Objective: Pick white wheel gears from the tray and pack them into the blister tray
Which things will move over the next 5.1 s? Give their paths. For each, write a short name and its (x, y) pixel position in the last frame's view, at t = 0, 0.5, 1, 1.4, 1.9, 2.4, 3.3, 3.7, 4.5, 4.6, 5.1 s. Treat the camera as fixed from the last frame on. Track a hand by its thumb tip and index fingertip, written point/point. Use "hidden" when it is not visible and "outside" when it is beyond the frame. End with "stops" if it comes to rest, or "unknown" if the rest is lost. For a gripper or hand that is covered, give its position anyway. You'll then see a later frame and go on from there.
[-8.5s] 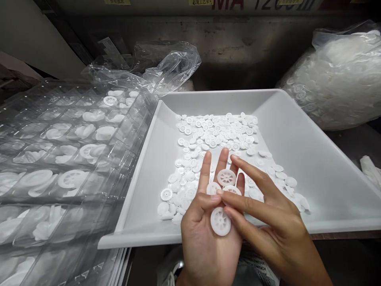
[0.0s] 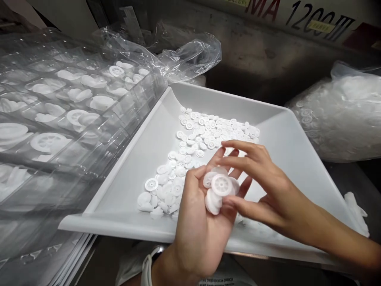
handful of white wheel gears: (219, 189) (217, 192) (224, 196) (225, 199) (223, 198) (223, 199) (222, 198) stops
white spoked wheel gear: hidden (233, 165) (239, 166) (244, 168) (244, 167) (245, 166) (243, 165) (242, 164) hidden hidden hidden
white spoked wheel gear: hidden (227, 194) (233, 200) (236, 203) (235, 203) (235, 205) (234, 203) (234, 202) (234, 202) (233, 200) (231, 201)
left hand: (208, 162)/(221, 148) (217, 155)/(225, 143) (226, 169)/(236, 153) (227, 171)/(246, 161) (224, 171)/(238, 157) (225, 174)/(237, 157) (225, 173)/(241, 158) (222, 170)/(242, 156) (217, 168)/(235, 161) stops
right hand: (226, 200)/(218, 169) (239, 178)/(229, 158) (235, 191)/(221, 175) (240, 177)/(228, 171) (240, 180)/(228, 163) (246, 182)/(233, 157) (248, 184)/(245, 127) (250, 182)/(249, 122) unknown

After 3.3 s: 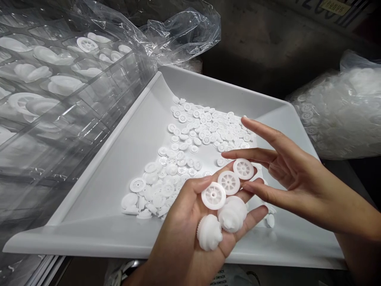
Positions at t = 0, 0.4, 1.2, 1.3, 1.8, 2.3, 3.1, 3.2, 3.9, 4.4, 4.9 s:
handful of white wheel gears: (217, 208) (216, 208) (216, 205) (214, 202) (215, 201) (215, 202) (211, 203) stops
white spoked wheel gear: (243, 168) (242, 168) hidden hidden hidden (286, 190) hidden hidden hidden hidden hidden
white spoked wheel gear: (232, 215) (231, 214) (231, 210) (229, 207) (228, 210) (247, 179) (232, 165) (230, 164) (228, 160) stops
white spoked wheel gear: hidden hidden hidden hidden hidden (230, 204) (227, 203) (225, 202) (251, 183) (244, 175) (241, 178)
left hand: (221, 177)/(241, 160) (217, 174)/(242, 157) (212, 171)/(233, 161) (211, 171)/(231, 161) (210, 172)/(231, 161) (210, 171)/(231, 161) (214, 172)/(230, 157) (212, 169)/(230, 157) (211, 169)/(230, 157) (209, 169)/(227, 154) (212, 167)/(230, 155)
right hand: (248, 191)/(247, 123) (251, 189)/(252, 117) unknown

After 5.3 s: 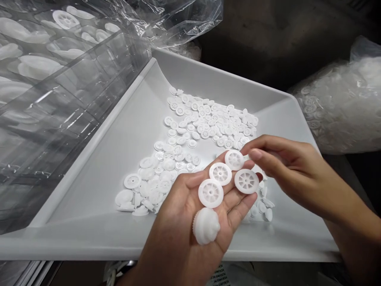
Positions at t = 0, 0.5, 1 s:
handful of white wheel gears: (215, 199) (215, 198) (206, 188)
white spoked wheel gear: (235, 160) (290, 136) (308, 149)
white spoked wheel gear: (246, 181) (243, 181) (227, 169)
left hand: (212, 165)/(225, 155) (212, 168)/(226, 155) (202, 164)/(210, 151)
right hand: (247, 159)/(243, 161) (288, 136)/(294, 144) (302, 141)/(325, 139)

